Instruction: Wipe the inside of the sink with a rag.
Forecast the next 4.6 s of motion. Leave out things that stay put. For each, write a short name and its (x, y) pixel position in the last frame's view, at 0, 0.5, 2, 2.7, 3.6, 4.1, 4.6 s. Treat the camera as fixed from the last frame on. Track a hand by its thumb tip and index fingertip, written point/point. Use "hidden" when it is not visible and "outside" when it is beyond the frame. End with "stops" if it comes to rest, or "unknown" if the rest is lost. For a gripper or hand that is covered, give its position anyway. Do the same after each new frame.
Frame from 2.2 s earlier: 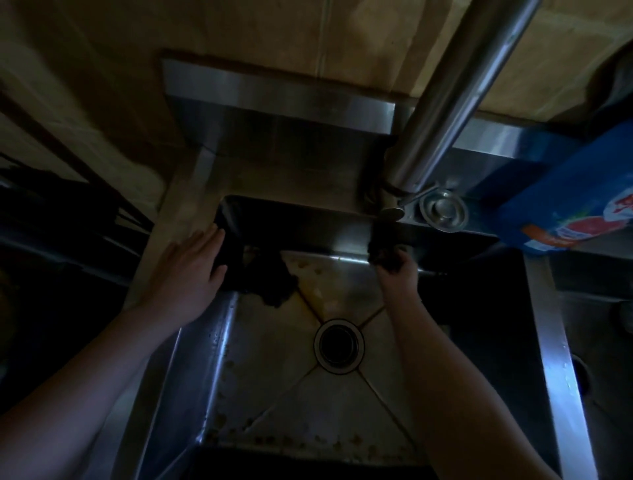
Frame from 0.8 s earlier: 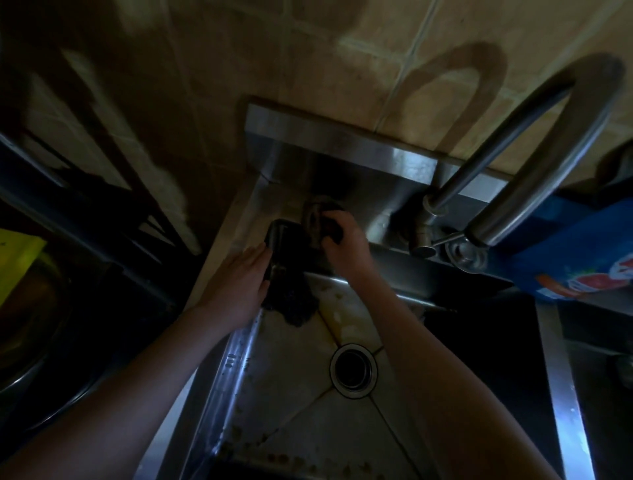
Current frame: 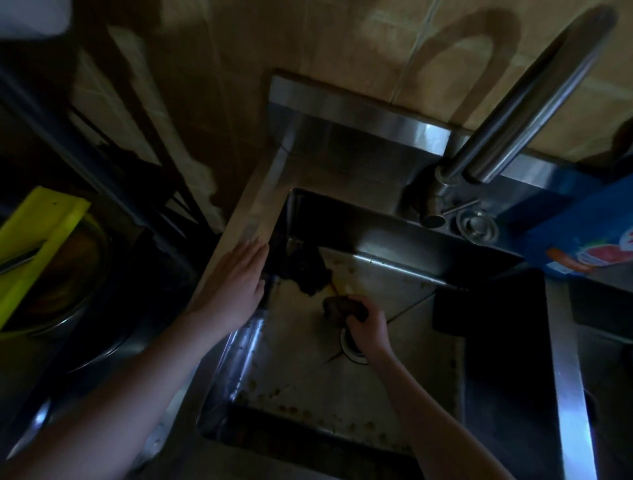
dark gray rag: (342, 310) (309, 311) (253, 330) (263, 332) (252, 362) (288, 351) (245, 379)
left hand: (265, 276)/(266, 239) (250, 291)/(251, 260) (252, 289)/(257, 256) (252, 288)/(257, 255) (251, 287)/(257, 255) (225, 318)/(231, 285) (210, 352)/(211, 313)
right hand: (349, 319)/(348, 297) (314, 321)/(311, 299) (252, 316)/(254, 310) (254, 341)/(255, 334) (247, 389)/(244, 381) (286, 366)/(286, 349) (241, 404)/(243, 396)

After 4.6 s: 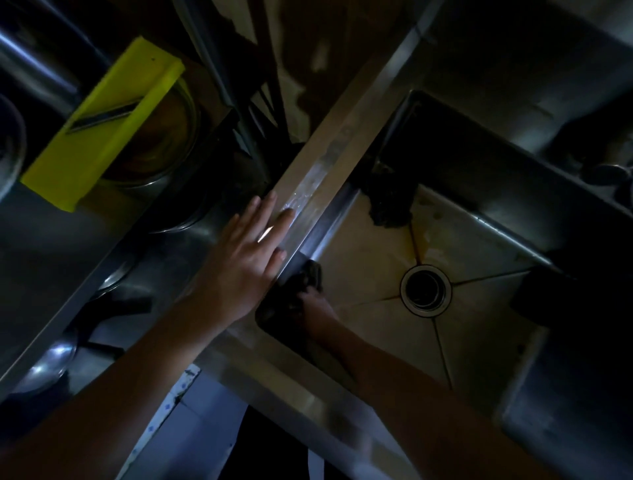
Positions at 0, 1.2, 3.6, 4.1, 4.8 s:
dark gray rag: (299, 288) (372, 351) (480, 409) (484, 402) (490, 392)
left hand: (280, 250)/(288, 212) (294, 351)/(290, 314) (444, 462)/(425, 434) (478, 465)/(452, 433) (480, 399)/(462, 360)
right hand: (291, 309)/(292, 303) (376, 357)/(371, 358) (469, 405)/(462, 391) unknown

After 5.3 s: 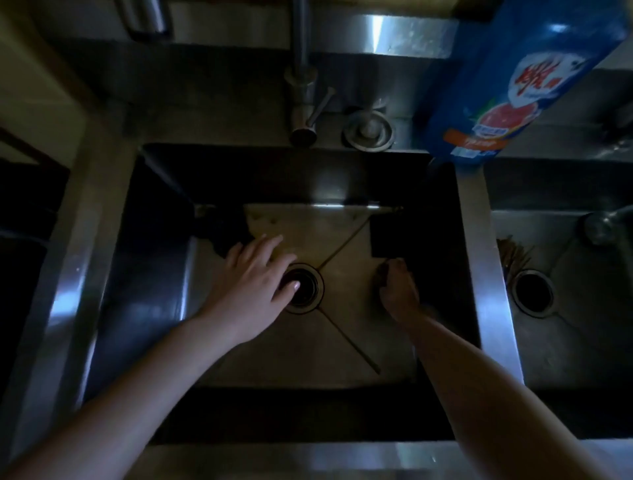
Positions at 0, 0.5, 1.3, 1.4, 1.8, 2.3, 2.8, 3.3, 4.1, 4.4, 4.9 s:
dark gray rag: (386, 277) (347, 314) (322, 216) (298, 224) (325, 234) (267, 234) (264, 220) (278, 246) (252, 249) (272, 270) (218, 227)
dark steel wool scourer: (226, 228) (226, 228) (226, 228) (226, 228) (226, 228) (226, 228) (226, 228) (226, 228) (226, 228) (237, 242) (189, 227)
left hand: (299, 280)/(296, 252) (275, 213)/(275, 186) (217, 181)/(217, 147) (199, 183)/(196, 147) (164, 203)/(159, 167) (157, 209)/(153, 179) (160, 206)/(152, 176) (159, 205)/(152, 179) stops
right hand: (386, 288)/(389, 264) (344, 327)/(342, 306) (316, 223)/(319, 211) (300, 229)/(299, 222) (324, 245)/(328, 230) (259, 241)/(258, 236) (266, 227)/(259, 216) (282, 257)/(269, 247) (255, 262)/(246, 256) (282, 279)/(262, 269) (219, 232)/(216, 226)

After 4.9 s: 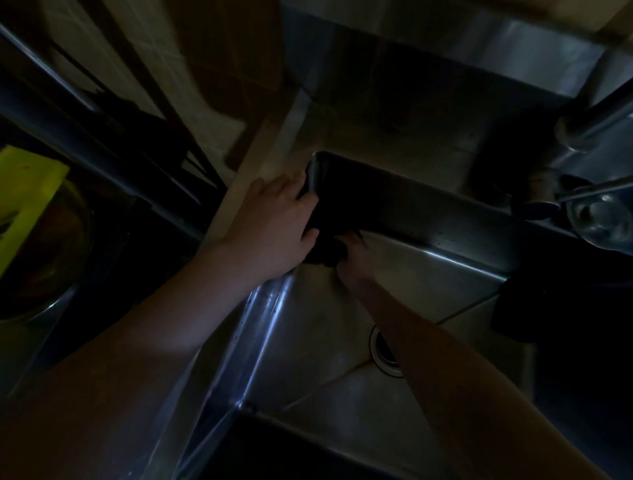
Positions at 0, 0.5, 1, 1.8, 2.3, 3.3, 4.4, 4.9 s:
dark gray rag: (334, 249) (328, 246) (379, 316) (351, 329) (335, 331) (322, 247) (325, 251) (375, 270)
dark steel wool scourer: (316, 247) (322, 255) (331, 266) (331, 266) (331, 266) (332, 234) (328, 233) (344, 256)
right hand: (336, 257)/(331, 247) (325, 241)/(325, 224) (380, 321)/(373, 317) (358, 341)/(342, 326) (340, 342)/(324, 332) (321, 259)/(320, 241) (318, 262)/(328, 240) (373, 287)/(376, 258)

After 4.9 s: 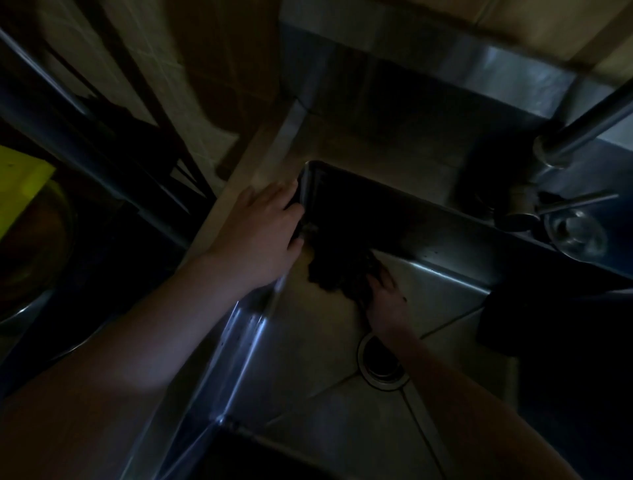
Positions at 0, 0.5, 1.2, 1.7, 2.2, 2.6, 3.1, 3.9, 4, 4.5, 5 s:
dark gray rag: (364, 281) (338, 305) (304, 260) (338, 359) (332, 280) (322, 264) (322, 274) (376, 350) (374, 339) (343, 300) (385, 289)
dark steel wool scourer: (334, 263) (337, 266) (326, 246) (330, 311) (331, 252) (328, 237) (330, 245) (355, 312) (354, 309) (318, 262) (318, 262)
right hand: (362, 298)/(365, 269) (349, 323)/(340, 294) (298, 267)/(302, 254) (351, 360)/(330, 347) (343, 291)/(325, 264) (333, 268)/(318, 248) (337, 280)/(317, 255) (377, 340)/(357, 324) (376, 331)/(359, 319) (353, 312)/(338, 295) (399, 309)/(390, 287)

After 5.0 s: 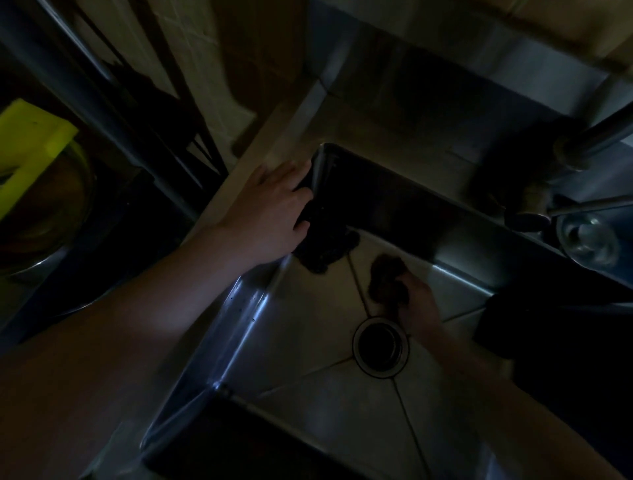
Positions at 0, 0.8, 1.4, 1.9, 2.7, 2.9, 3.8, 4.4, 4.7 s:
dark gray rag: (388, 280) (296, 356) (362, 405) (447, 361) (474, 389) (451, 369) (362, 343) (395, 383) (406, 404)
left hand: (308, 219)/(308, 194) (272, 303)/(278, 267) (271, 399)/(274, 362) (321, 426)/(322, 382) (343, 396)/(347, 358) (308, 361)/(314, 321) (280, 303)/(278, 265) (274, 327)/(289, 291) (274, 352)/(287, 305)
right hand: (399, 300)/(393, 279) (298, 378)/(283, 352) (391, 422)/(364, 419) (452, 367)/(446, 342) (479, 403)/(476, 389) (452, 384)/(456, 369) (370, 356)/(355, 343) (397, 407)/(391, 388) (411, 434)/(410, 402)

